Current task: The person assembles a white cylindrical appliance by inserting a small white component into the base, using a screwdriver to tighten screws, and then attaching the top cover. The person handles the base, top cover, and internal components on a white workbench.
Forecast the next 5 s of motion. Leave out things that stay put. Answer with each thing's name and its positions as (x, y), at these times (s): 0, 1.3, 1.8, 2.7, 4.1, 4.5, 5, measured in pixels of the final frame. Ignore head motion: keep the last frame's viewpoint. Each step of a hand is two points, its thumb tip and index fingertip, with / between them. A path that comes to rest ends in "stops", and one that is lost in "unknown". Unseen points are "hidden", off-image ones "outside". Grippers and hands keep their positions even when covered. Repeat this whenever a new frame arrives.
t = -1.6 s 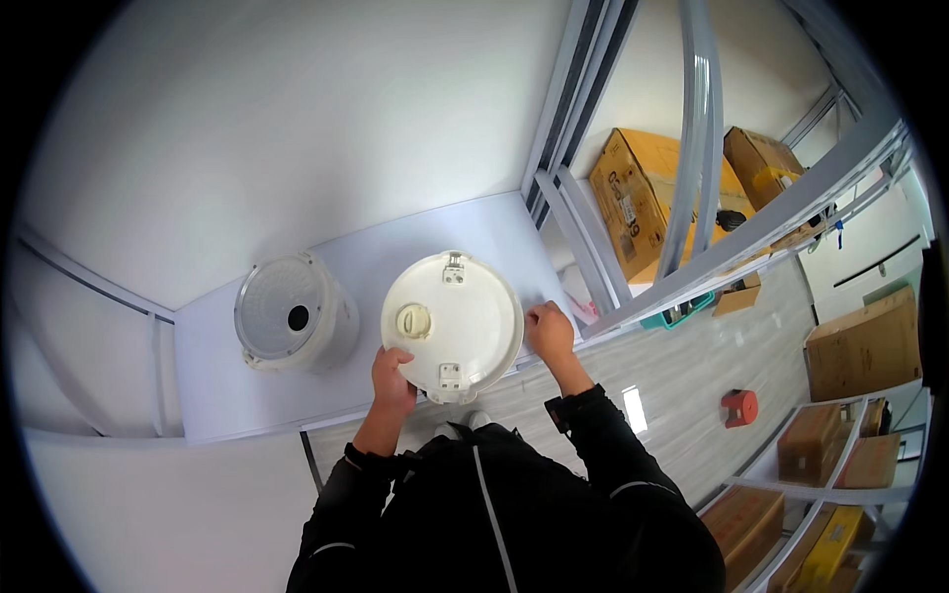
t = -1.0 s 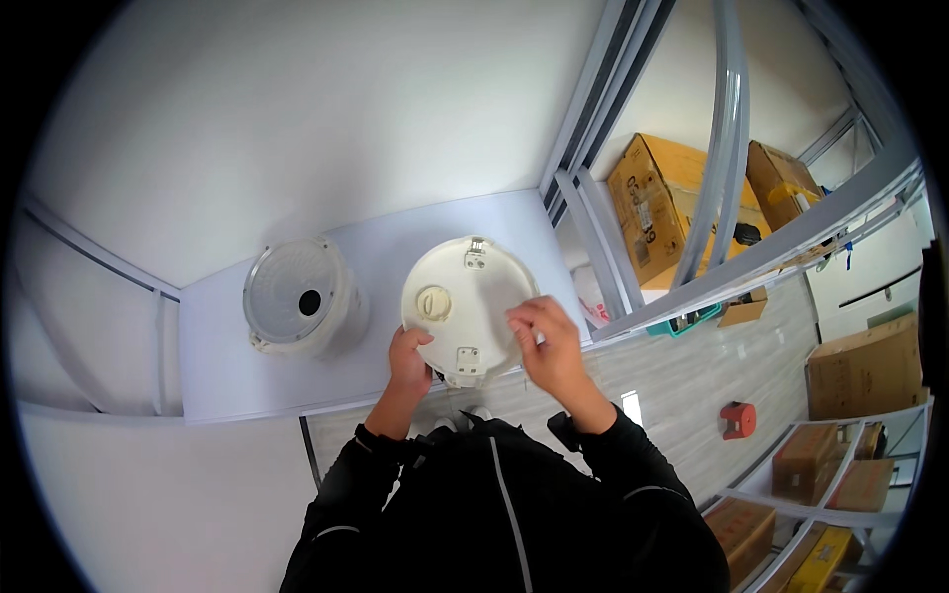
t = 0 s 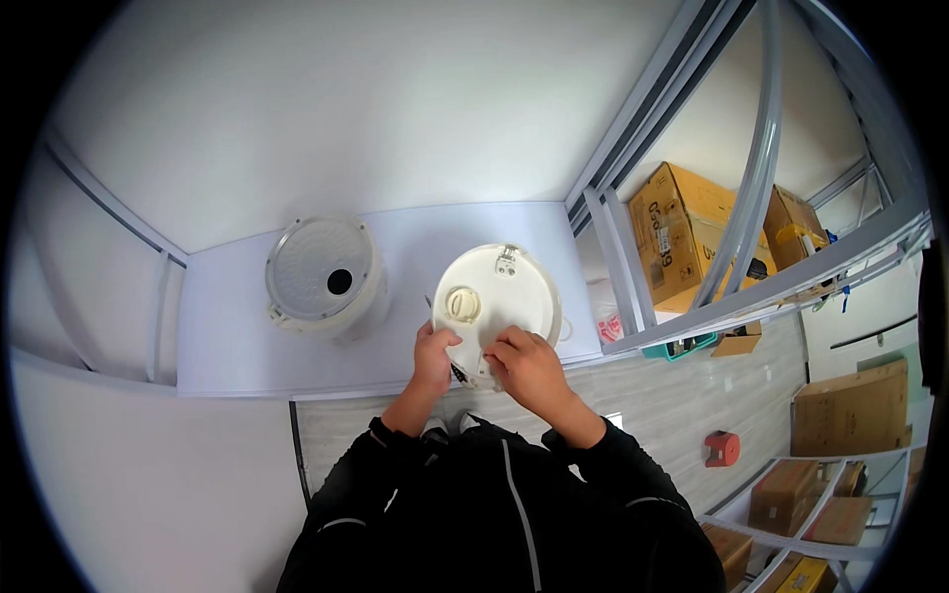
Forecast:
round white lid with metal hinges: (497, 310) (482, 316) (481, 314) (481, 305) (492, 290) (504, 293) (500, 293)
stars-and-stripes screwdriver: (457, 372) (457, 372) (457, 372) (457, 372) (550, 340) (635, 336) (585, 343)
left hand: (453, 336)/(460, 316) (437, 344)/(446, 320) (435, 342)/(446, 320) (433, 327)/(447, 302) (448, 317)/(460, 292) (464, 317)/(471, 292) (447, 297)/(475, 283)
right hand: (491, 360)/(492, 354) (476, 371)/(475, 365) (472, 371)/(474, 362) (541, 349)/(549, 338) (535, 344)/(547, 323) (636, 355)/(658, 322) (566, 353)/(611, 311)

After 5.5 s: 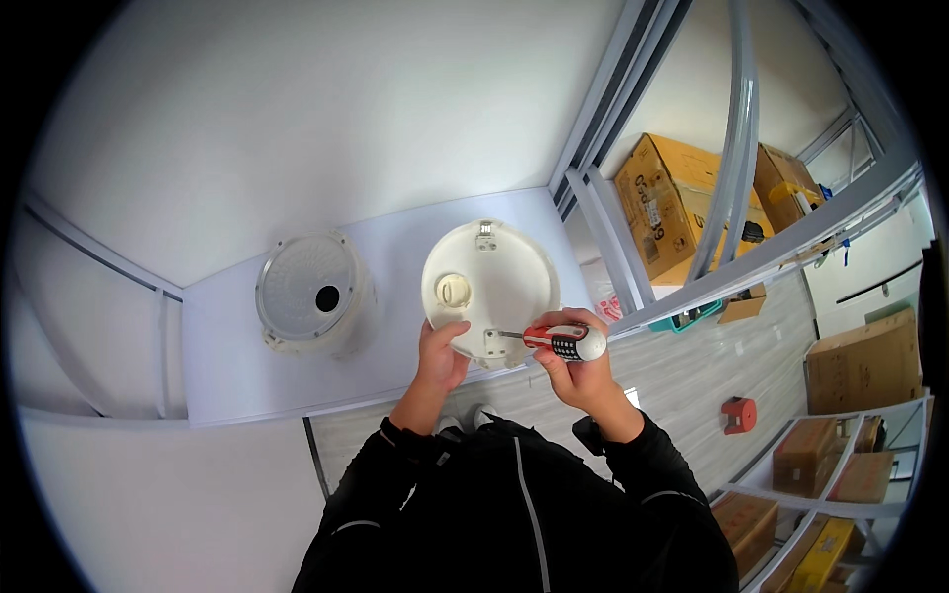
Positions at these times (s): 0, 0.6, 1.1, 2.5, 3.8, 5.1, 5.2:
stars-and-stripes screwdriver: (552, 339) (546, 339) (537, 325) (535, 317) (522, 328) stops
right hand: (527, 356)/(545, 321) (523, 358)/(544, 321) (526, 344)/(554, 298) (548, 326)/(573, 286) (545, 340)/(555, 297) (544, 348)/(558, 318) (553, 341)/(571, 314)

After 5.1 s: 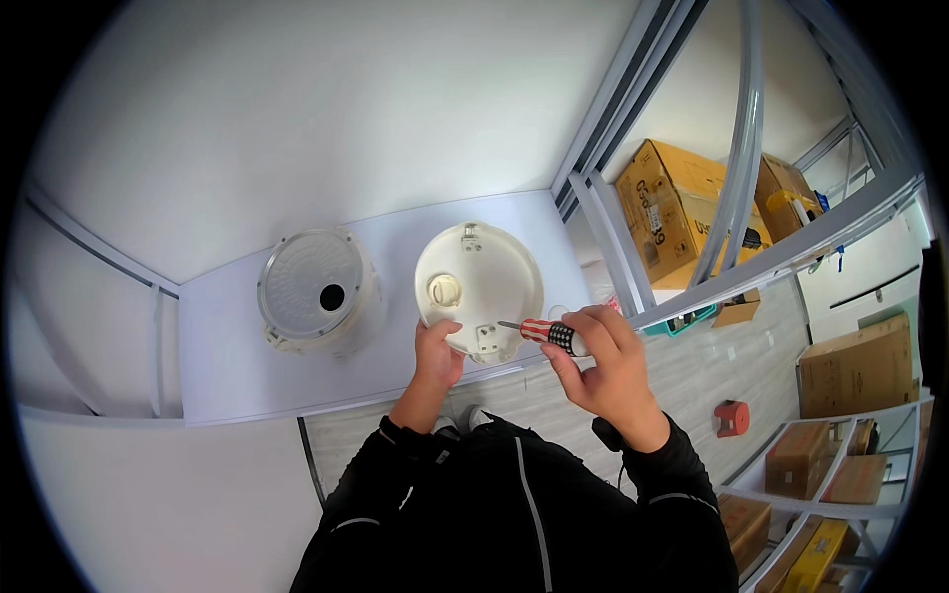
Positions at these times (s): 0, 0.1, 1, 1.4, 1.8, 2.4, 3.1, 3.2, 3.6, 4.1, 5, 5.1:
round white lid with metal hinges: (479, 292) (477, 290) (459, 275) (459, 276) (461, 275) (474, 277) (482, 282) stops
left hand: (453, 324)/(451, 294) (454, 322)/(450, 294) (435, 316)/(437, 286) (434, 315)/(435, 285) (436, 317)/(435, 284) (452, 320)/(442, 286) (462, 327)/(449, 293) stops
right hand: (551, 349)/(566, 320) (560, 342)/(579, 316) (579, 352)/(591, 336) (574, 349)/(587, 333) (569, 351)/(586, 333) (571, 354)/(589, 331) (569, 356)/(583, 334) (569, 356)/(583, 334) (560, 360)/(577, 337) (523, 358)/(554, 309) (532, 343)/(554, 302) (524, 349)/(547, 303)

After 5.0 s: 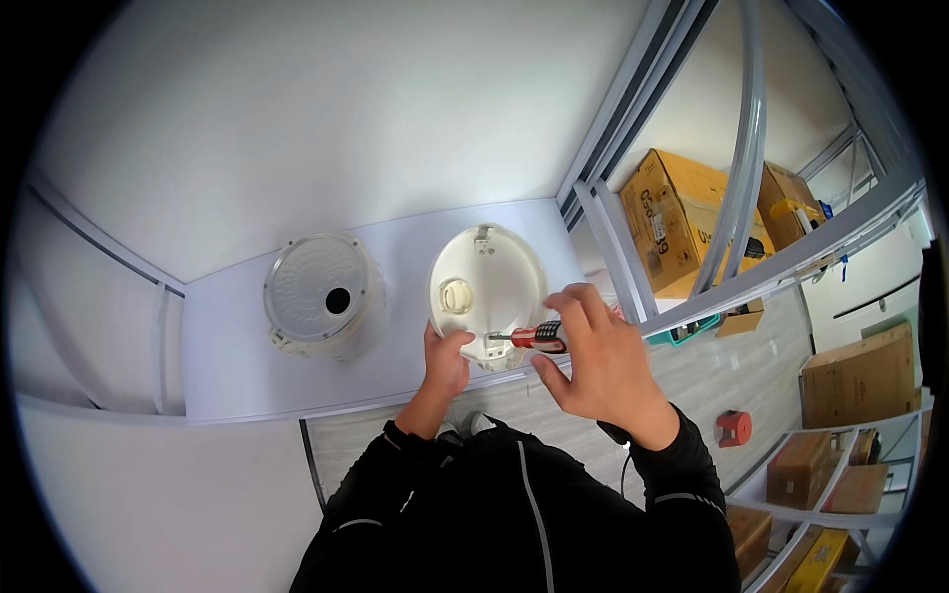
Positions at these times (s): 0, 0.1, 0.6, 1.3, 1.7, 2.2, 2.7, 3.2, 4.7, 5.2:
round white lid with metal hinges: (488, 295) (487, 295) (480, 299) (475, 299) (477, 300) (478, 306) (486, 318) (490, 321) (492, 316) (495, 313)
stars-and-stripes screwdriver: (529, 338) (528, 340) (521, 342) (511, 351) (511, 358) (540, 332) (562, 290) (560, 292) (565, 294) (571, 288)
left hand: (467, 334)/(459, 302) (466, 335)/(457, 303) (460, 338)/(450, 305) (454, 339)/(447, 306) (454, 341)/(446, 308) (453, 347)/(447, 310) (451, 358)/(451, 319) (455, 362)/(455, 322) (459, 364)/(460, 326) (461, 362)/(464, 322)
right hand: (533, 351)/(555, 310) (525, 356)/(548, 311) (530, 358)/(545, 311) (523, 368)/(523, 315) (512, 376)/(521, 334) (541, 339)/(564, 315) (576, 295)/(597, 277) (575, 296)/(596, 278) (579, 306)/(608, 273) (585, 299)/(613, 270)

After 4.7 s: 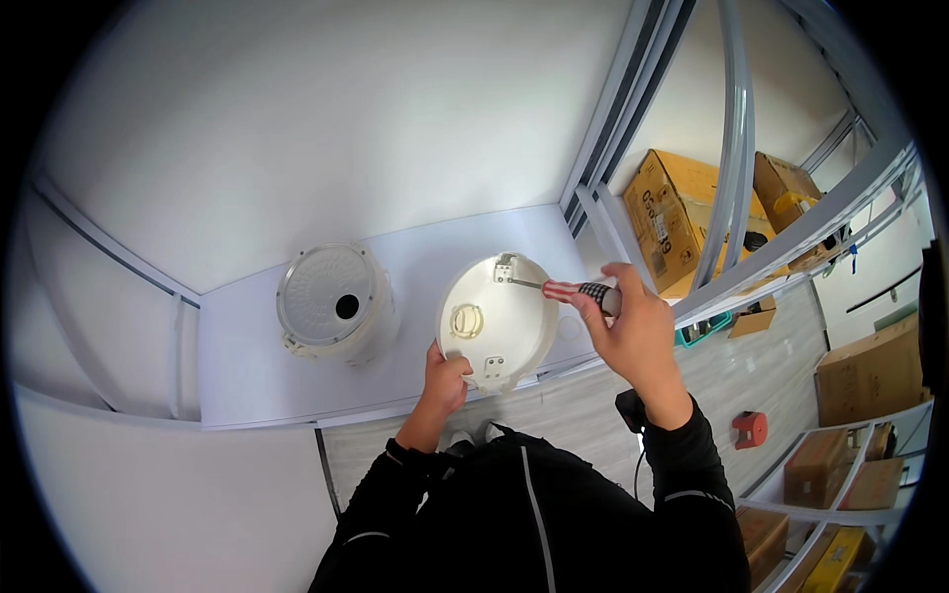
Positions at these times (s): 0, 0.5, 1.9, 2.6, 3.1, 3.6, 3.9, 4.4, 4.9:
right hand: (578, 303)/(605, 269) (584, 296)/(610, 267) (592, 304)/(618, 272) (569, 302)/(603, 263) (575, 312)/(598, 272) (572, 323)/(578, 294) (575, 321)/(581, 299) (571, 322)/(575, 301) (569, 320)/(572, 298)

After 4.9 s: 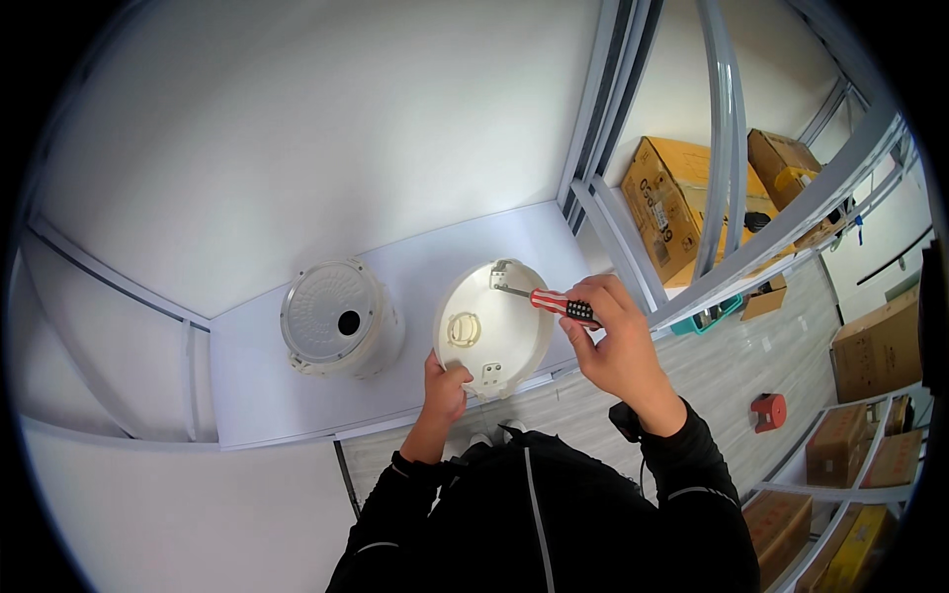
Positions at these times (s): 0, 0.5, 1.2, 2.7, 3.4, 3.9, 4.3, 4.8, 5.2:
round white lid with metal hinges: (494, 328) (492, 325) (485, 326) (478, 330) (480, 330) (451, 342) (442, 357) (458, 351) (480, 339)
stars-and-stripes screwdriver: (550, 302) (543, 301) (545, 295) (542, 302) (538, 301) (551, 277) (521, 312) hidden hidden
left hand: (467, 375)/(465, 338) (469, 373)/(466, 337) (464, 372)/(463, 337) (457, 376)/(457, 342) (458, 373)/(454, 337) (433, 385)/(420, 349) (417, 402)/(403, 365) (431, 388)/(424, 354) (454, 372)/(447, 340)
right hand: (570, 321)/(570, 299) (575, 328)/(557, 317) (560, 315)/(583, 259) (563, 317)/(585, 273) (562, 315)/(565, 289) (565, 297)/(578, 283) (526, 329)/(539, 317) (506, 354)/(512, 333) (580, 326)/(587, 316)

